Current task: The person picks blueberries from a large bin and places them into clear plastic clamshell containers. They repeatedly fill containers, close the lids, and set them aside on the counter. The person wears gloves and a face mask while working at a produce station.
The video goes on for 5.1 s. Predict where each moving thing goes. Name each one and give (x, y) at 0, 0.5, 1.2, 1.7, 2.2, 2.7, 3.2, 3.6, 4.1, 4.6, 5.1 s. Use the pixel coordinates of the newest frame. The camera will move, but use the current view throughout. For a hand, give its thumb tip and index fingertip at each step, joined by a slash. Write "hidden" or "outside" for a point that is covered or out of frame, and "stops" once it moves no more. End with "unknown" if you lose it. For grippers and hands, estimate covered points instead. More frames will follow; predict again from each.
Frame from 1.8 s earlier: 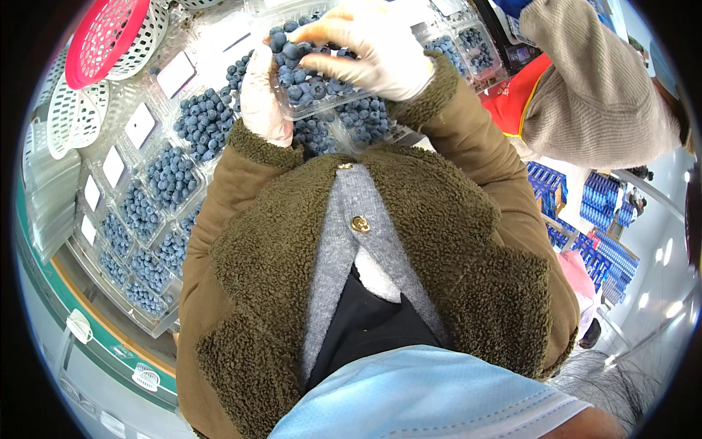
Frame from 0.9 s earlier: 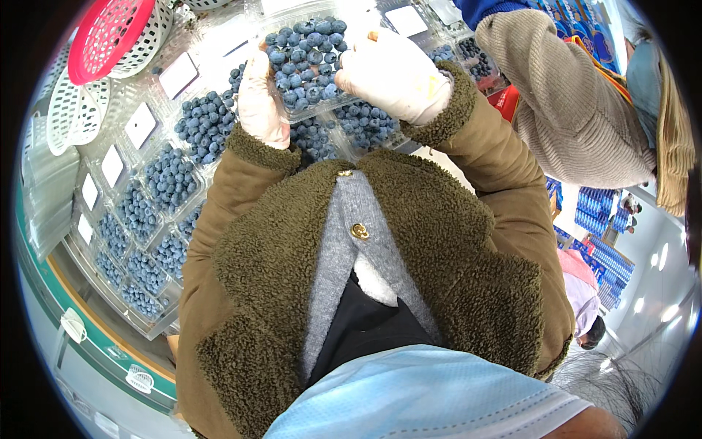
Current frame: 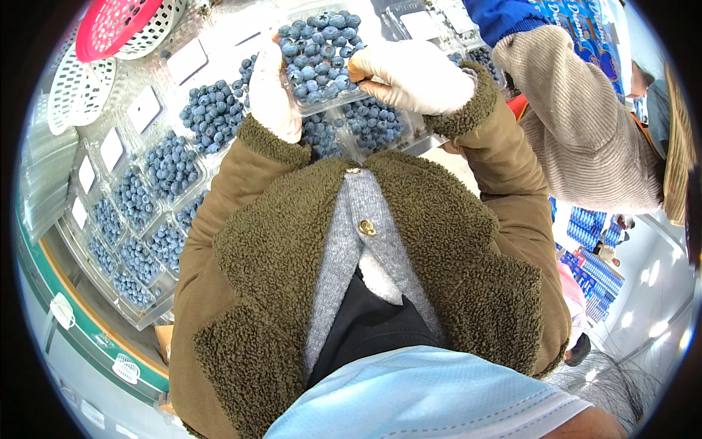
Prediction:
clear plastic clamshell of blueberries: (320, 52) (314, 42) (316, 50) (321, 52) (321, 51) (328, 55) (336, 65) (331, 60) (322, 53) (271, 42) (306, 52)
left hand: (273, 43)/(292, 32) (263, 43)/(277, 31) (268, 46)/(283, 25) (269, 43)/(289, 24) (259, 46)/(282, 27) (271, 42)/(281, 32) (284, 41)/(294, 33) (278, 41)/(282, 32) (273, 40)/(302, 23) (223, 51)/(243, 35) (250, 40)/(270, 27)
right hand: (358, 82)/(353, 74) outside (299, 65)/(294, 44) (354, 29)/(335, 17) (405, 38)/(380, 32) (390, 8)/outside outside (378, 3)/outside (344, 35)/(346, 25) outside (331, 47)/(318, 37)

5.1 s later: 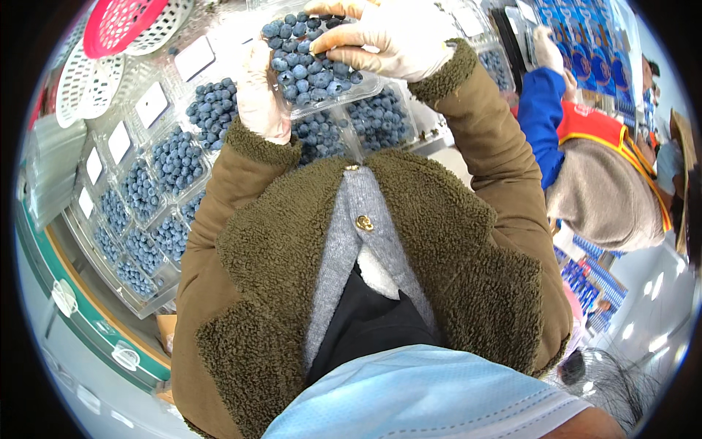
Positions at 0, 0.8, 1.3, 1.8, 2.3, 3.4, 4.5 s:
clear plastic clamshell of blueberries: (313, 55) (327, 63) (325, 54) (322, 52) (324, 50) (304, 48) (251, 55)
left hand: (256, 43)/(277, 29) (272, 41)/(297, 33) (268, 39)/(290, 34) (267, 38)/(286, 32) (259, 45)/(284, 31) (244, 46)/(271, 30) (204, 65)/(226, 47)
right hand: (335, 51)/(323, 42) (349, 72)/(334, 19) (379, 66)/(381, 42) (370, 48)/(379, 39) (375, 47)/(367, 39) (342, 61)/(330, 50) unknown

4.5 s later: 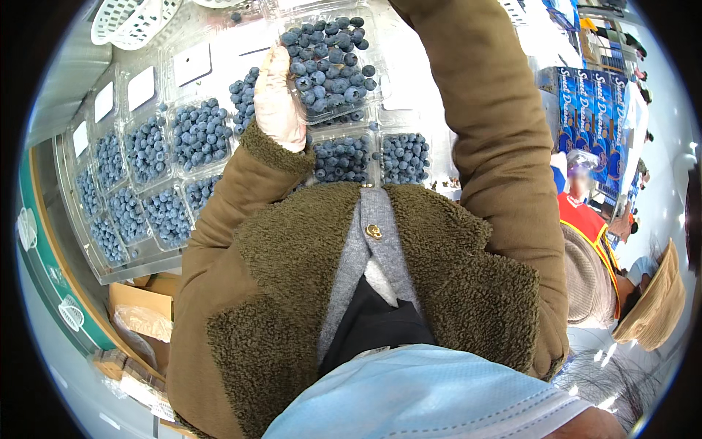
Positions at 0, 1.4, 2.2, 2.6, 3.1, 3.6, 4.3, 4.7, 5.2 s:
clear plastic clamshell of blueberries: (326, 60) (343, 55) (400, 114) (400, 111) (392, 102) (380, 86) (354, 69) (379, 90) (407, 120)
left hand: (279, 49)/(304, 41) (295, 36)/(349, 33) (376, 70)/(381, 63) (375, 68)/(383, 60) (364, 62)/(374, 57) (341, 57)/(365, 50) (305, 48)/(329, 41) (327, 54)/(335, 45) (379, 71)/(392, 76)

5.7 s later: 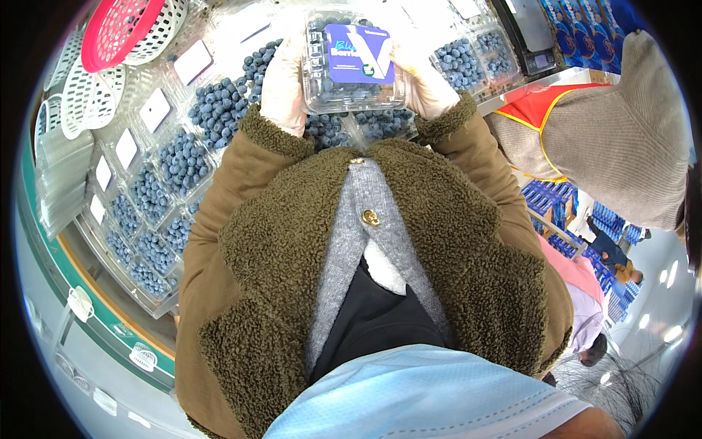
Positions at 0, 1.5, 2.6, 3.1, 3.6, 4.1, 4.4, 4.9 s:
clear plastic clamshell of blueberries: (353, 63) (337, 108) (332, 102) (346, 104) (357, 101) (358, 100) (360, 98) (367, 95)
left hand: (296, 33)/(322, 31) (267, 37)/(311, 25) (253, 33)/(317, 19) (269, 27)/(323, 15) (280, 31)/(336, 16) (276, 28)/(321, 8) (273, 36)/(320, 20) (283, 42)/(309, 30)
right hand: (394, 49)/(371, 32) (420, 47)/(413, 14) (400, 82)/(394, 35) (351, 78)/(333, 72) (317, 94)/(318, 85) (322, 88)/(321, 79) (319, 78)/(316, 70) (314, 70)/(311, 65)

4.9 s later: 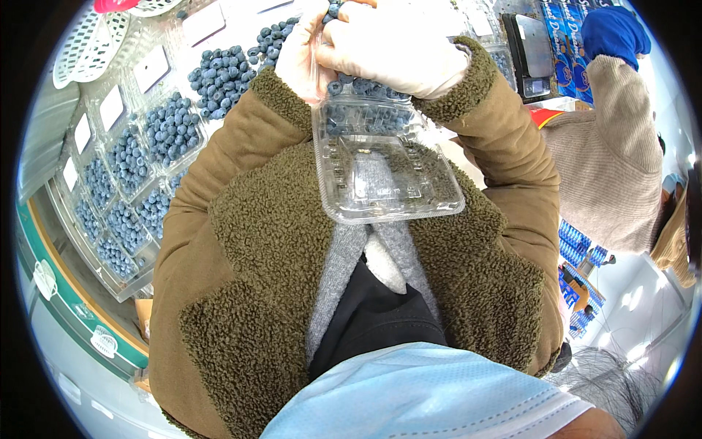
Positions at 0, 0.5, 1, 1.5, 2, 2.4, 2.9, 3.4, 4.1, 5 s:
clear plastic clamshell of blueberries: (371, 90) (369, 91) (355, 68) (367, 91) (365, 79) (370, 71) (374, 69) (431, 72) (433, 36) (426, 13)
left hand: (299, 23)/(327, 16) (303, 5)/outside outside (296, 17)/(328, 12) (298, 7)/(343, 3) outside/(358, 0) (315, 15)/(349, 17) (391, 62)/(408, 27) (402, 12)/outside outside
right hand: (336, 54)/(333, 49) (341, 55)/(339, 46) (440, 101)/(435, 91) (328, 46)/(330, 35) (393, 47)/(389, 42) (380, 156)/(453, 45) (396, 44)/(402, 23) (505, 73)/(474, 33) (468, 47)/(463, 33) (470, 25)/(472, 17)

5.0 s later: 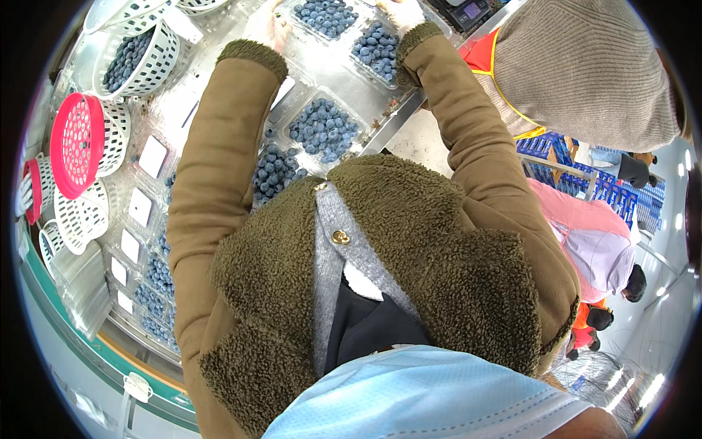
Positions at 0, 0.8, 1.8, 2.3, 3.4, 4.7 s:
clear plastic clamshell of blueberries: (325, 16) hidden hidden hidden hidden (305, 21)
clear plastic clamshell of blueberries: (322, 127) (319, 130) (317, 127) (315, 127) (320, 130) (213, 141)
left hand: outside/(271, 1) (222, 128)/(237, 109) (271, 125)/(275, 98) (275, 133)/(273, 119) (299, 118)/(286, 82) (198, 109)/(218, 86)
right hand: outside (341, 120)/(337, 103) (304, 140)/(295, 137) (304, 145)/(292, 142) (340, 108)/(335, 95) (264, 56)/(259, 36)

